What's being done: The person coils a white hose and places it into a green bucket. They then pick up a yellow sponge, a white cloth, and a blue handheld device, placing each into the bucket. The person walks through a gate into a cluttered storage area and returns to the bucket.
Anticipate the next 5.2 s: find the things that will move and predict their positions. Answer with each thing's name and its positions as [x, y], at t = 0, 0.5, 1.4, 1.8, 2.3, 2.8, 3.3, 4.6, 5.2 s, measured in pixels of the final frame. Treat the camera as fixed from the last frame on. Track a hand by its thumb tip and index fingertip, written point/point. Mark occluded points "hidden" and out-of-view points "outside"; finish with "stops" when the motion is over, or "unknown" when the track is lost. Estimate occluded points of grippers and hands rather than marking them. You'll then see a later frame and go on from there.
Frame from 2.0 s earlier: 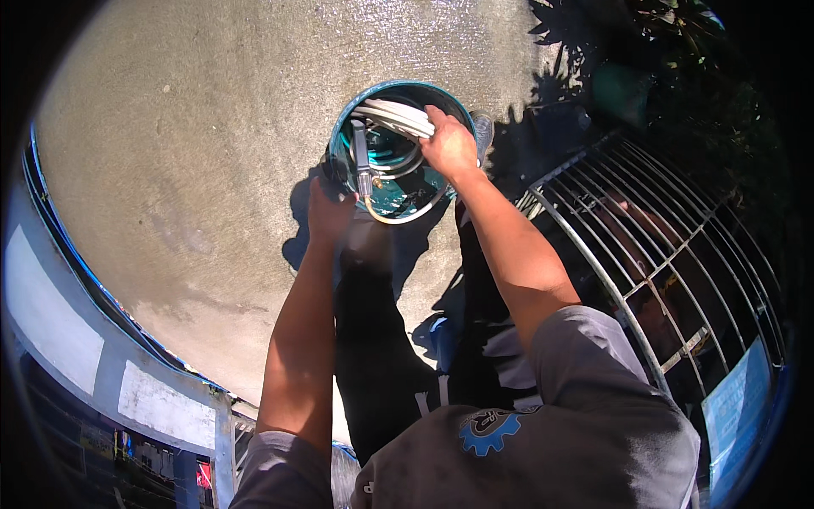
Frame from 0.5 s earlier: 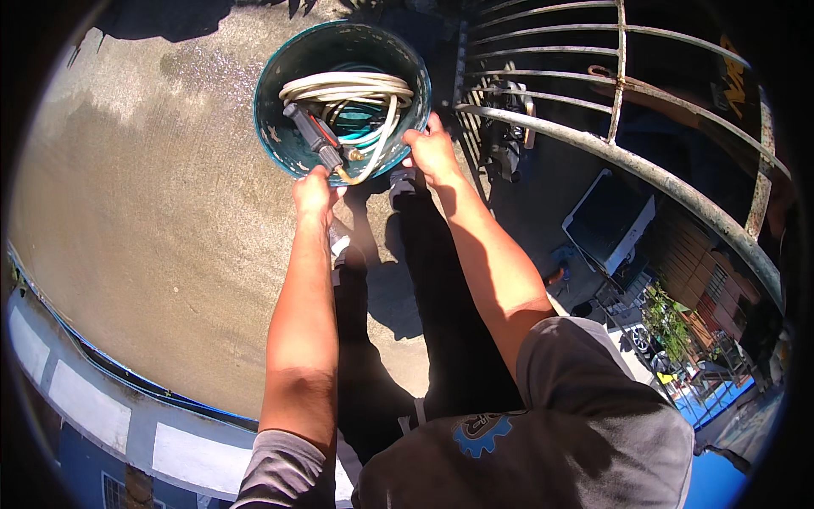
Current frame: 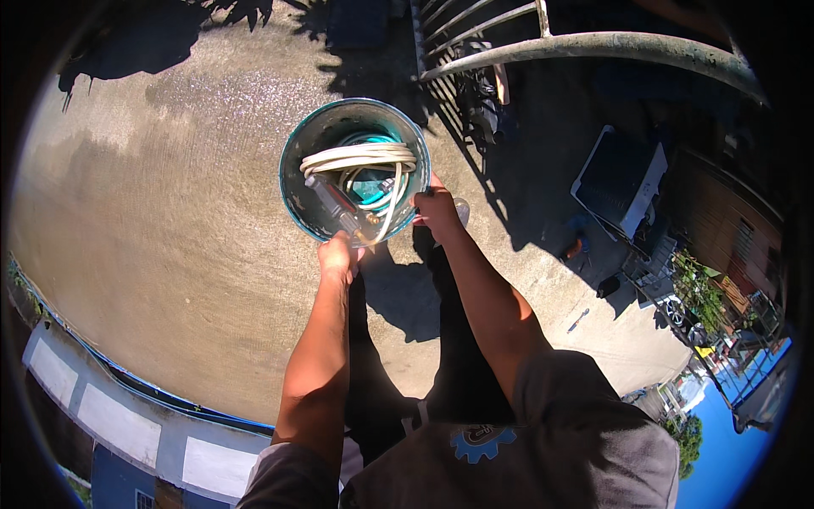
green bucket: [355, 171] [511, 219] [363, 192] [332, 208] [332, 207] [321, 201] [320, 192] stops
black and grey pressure washer: [483, 99] [483, 99] [483, 99] [476, 88] [479, 106] [439, 165] [429, 172] stops
left hand: [345, 231]/[351, 231] [475, 264]/[474, 264] [369, 257]/[368, 254] [375, 245]/[379, 242] [376, 239]/[377, 237] [363, 230]/[364, 223] [439, 255]/[441, 252] [530, 460]/[519, 453] [558, 473]/[546, 465]
right hand: [411, 197]/[414, 169] [535, 260]/[532, 248] [528, 174]/[523, 160] [503, 84]/[494, 79] [489, 100]/[489, 97] [449, 178]/[455, 169] [506, 175]/[501, 167] [584, 389]/[579, 381] [588, 358]/[584, 351]

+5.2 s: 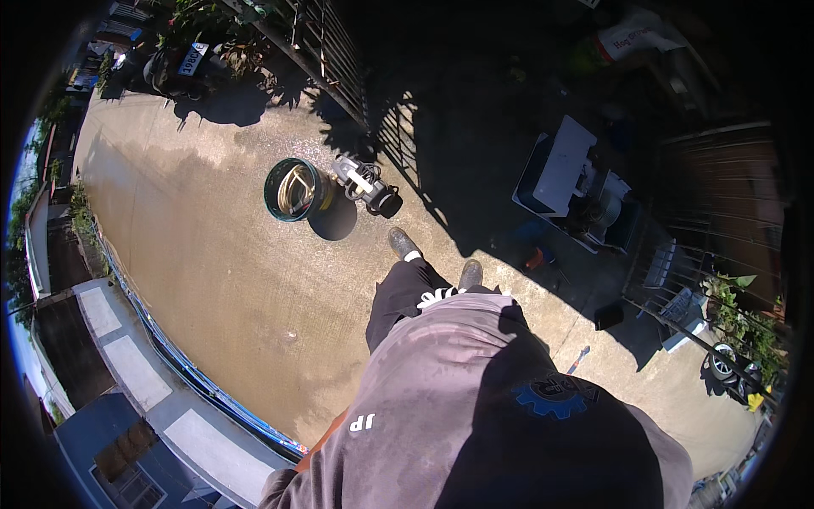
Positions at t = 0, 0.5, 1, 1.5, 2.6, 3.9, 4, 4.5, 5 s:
yellow and black sponge cloth: hidden hidden [513, 61] [510, 63] [343, 107] [252, 278] [246, 272] [210, 279] [207, 270]
left hand: [372, 409]/[372, 401] [337, 278]/[337, 268] [507, 109]/[504, 106] [527, 93]/[525, 96] [343, 138]/[341, 106] [262, 246]/[259, 232] [248, 256]/[248, 235] [270, 310]/[269, 305] [227, 285]/[219, 281]
right hand: [497, 328]/[498, 324] [524, 323]/[522, 316] [528, 111]/[529, 112] [515, 89]/[515, 88] [395, 88]/[383, 87] [245, 241]/[261, 239] [239, 216]/[254, 223] [228, 269]/[241, 262] [219, 240]/[218, 240]

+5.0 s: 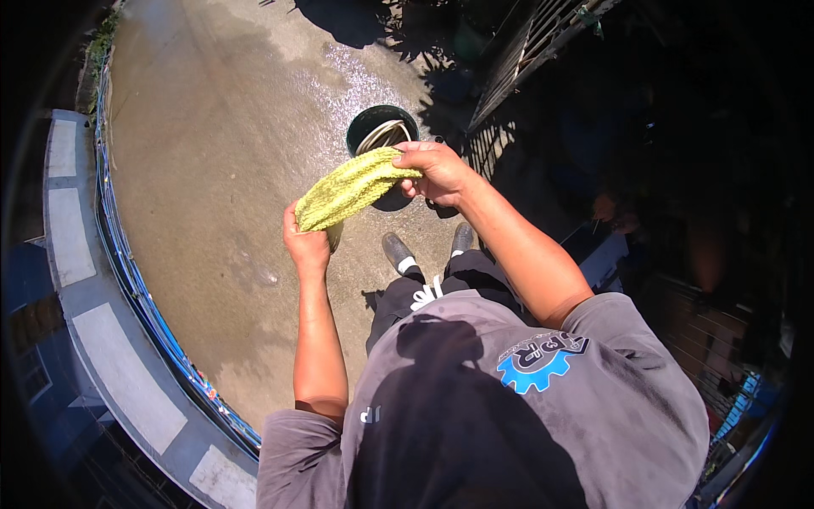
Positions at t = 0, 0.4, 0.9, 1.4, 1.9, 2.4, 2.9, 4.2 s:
yellow and black sponge cloth: [354, 187] [347, 188] [331, 188] [379, 177] [375, 176] [318, 187] [257, 237] [377, 110]
left hand: [320, 211]/[310, 198] [330, 198]/[323, 173] [314, 186]/[321, 169] [360, 177]/[343, 152] [343, 175]/[334, 158] [304, 171]/[318, 163] [277, 249]/[289, 251] [334, 123]/[338, 124]
right hand: [396, 161]/[384, 158] [367, 156]/[343, 168] [395, 155]/[377, 172] [376, 152]/[351, 163] [369, 147]/[342, 162] [291, 210]/[292, 195] [237, 327]/[228, 328] [461, 236]/[463, 234]

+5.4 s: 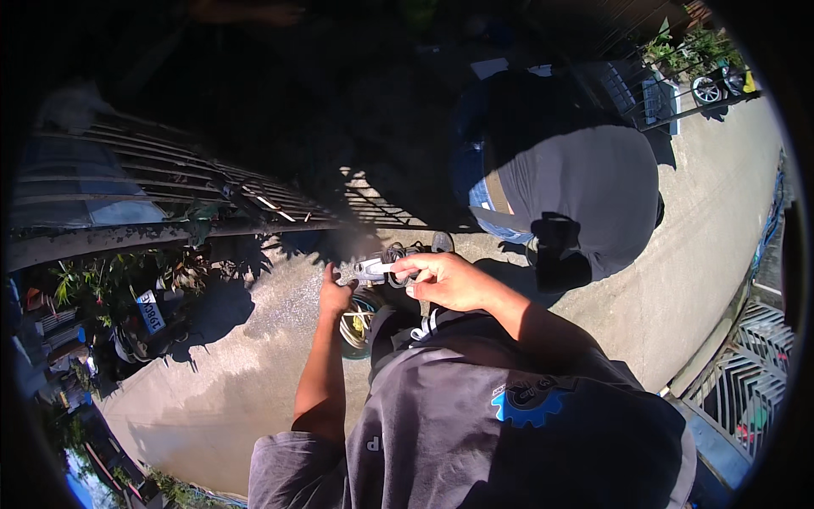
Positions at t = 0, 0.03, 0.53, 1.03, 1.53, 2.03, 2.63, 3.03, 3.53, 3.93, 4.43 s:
left hand: [354, 281]/[330, 262] [353, 272]/[329, 255] [358, 158]/[351, 152] [317, 162]/[313, 167] [298, 180]/[298, 180] [272, 154]/[274, 161] [228, 116]/[228, 121] [242, 66]/[243, 70] [263, 21]/[265, 22] [323, 12]/[327, 12] [399, 24]/[406, 29]
right hand: [411, 292]/[394, 267] [408, 285]/[389, 261] [372, 145]/[369, 146] [339, 131]/[342, 132] [317, 105]/[320, 107] [299, 62]/[304, 65] [323, 14]/[325, 17] outside outside outside/[420, 1] [429, 45]/[430, 51]

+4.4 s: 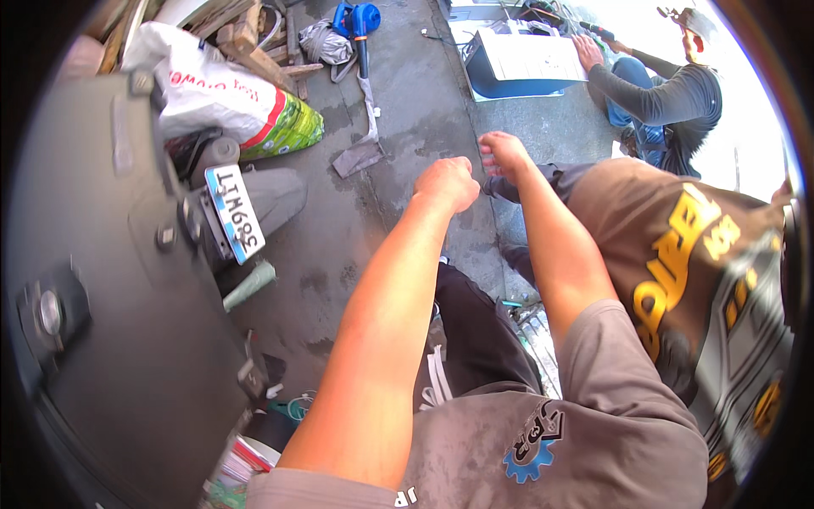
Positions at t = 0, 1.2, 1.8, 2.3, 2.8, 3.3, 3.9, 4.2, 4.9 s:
white-grey cloth bundle with straps: [326, 45] [331, 43] [335, 35] [338, 50] [375, 49] [432, 92] [596, 162] [643, 193] [733, 293]
blue handheld blower: [359, 23] [359, 23] [386, 14] [414, 6] [423, 9] [509, 76] [629, 210] [648, 251] [638, 291]
left hand: [470, 186]/[461, 173] [391, 124]/[380, 140] [366, 68]/[354, 69] [341, 45]/[325, 40] [369, 58]/[348, 57] [416, 89]/[398, 78] [605, 147]/[597, 131] [658, 183]/[653, 166] [742, 287]/[740, 287]
right hand: [480, 140]/[479, 139] [381, 27]/[376, 23] [397, 4]/[382, 5] outside [444, 9]/[450, 9] [542, 88]/[541, 81] [641, 229]/[641, 235] [656, 267]/[648, 276] [645, 302]/[635, 310]

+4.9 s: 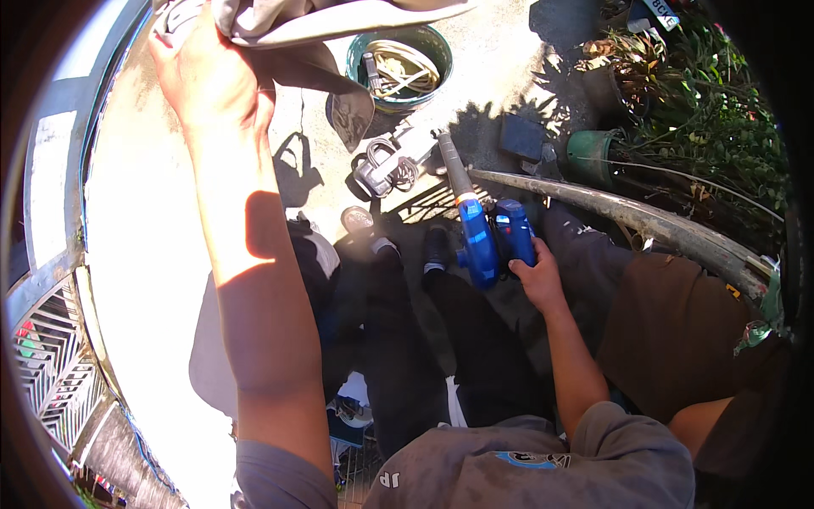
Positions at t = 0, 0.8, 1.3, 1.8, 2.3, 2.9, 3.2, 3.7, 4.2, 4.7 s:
white-grey cloth bundle with straps: [286, 25] [394, 72] [379, 87] [379, 82] [350, 35] stops
blue handheld blower: [490, 238] [471, 178] [459, 157] [439, 140] [403, 67] [376, 69] [385, 58] [380, 75] [363, 57] [358, 63]
left hand: [214, 11]/[213, 0] [395, 81]/[377, 63] [386, 67]/[368, 69] [390, 78]/[390, 67] [349, 53]/[356, 41] [346, 55]/[351, 59] [345, 17]/[345, 24] [384, 45]/[381, 27] [346, 24]/[354, 34] [324, 85]/[333, 74]
right hand: [512, 261]/[519, 242] [487, 203]/[496, 191] [465, 172]/[480, 168] [441, 152]/[457, 142] [423, 43]/[444, 49] [412, 40]/[404, 49] [421, 51]/[408, 49] [385, 82]/[377, 84] [364, 52]/[373, 49] [381, 62]/[375, 57]

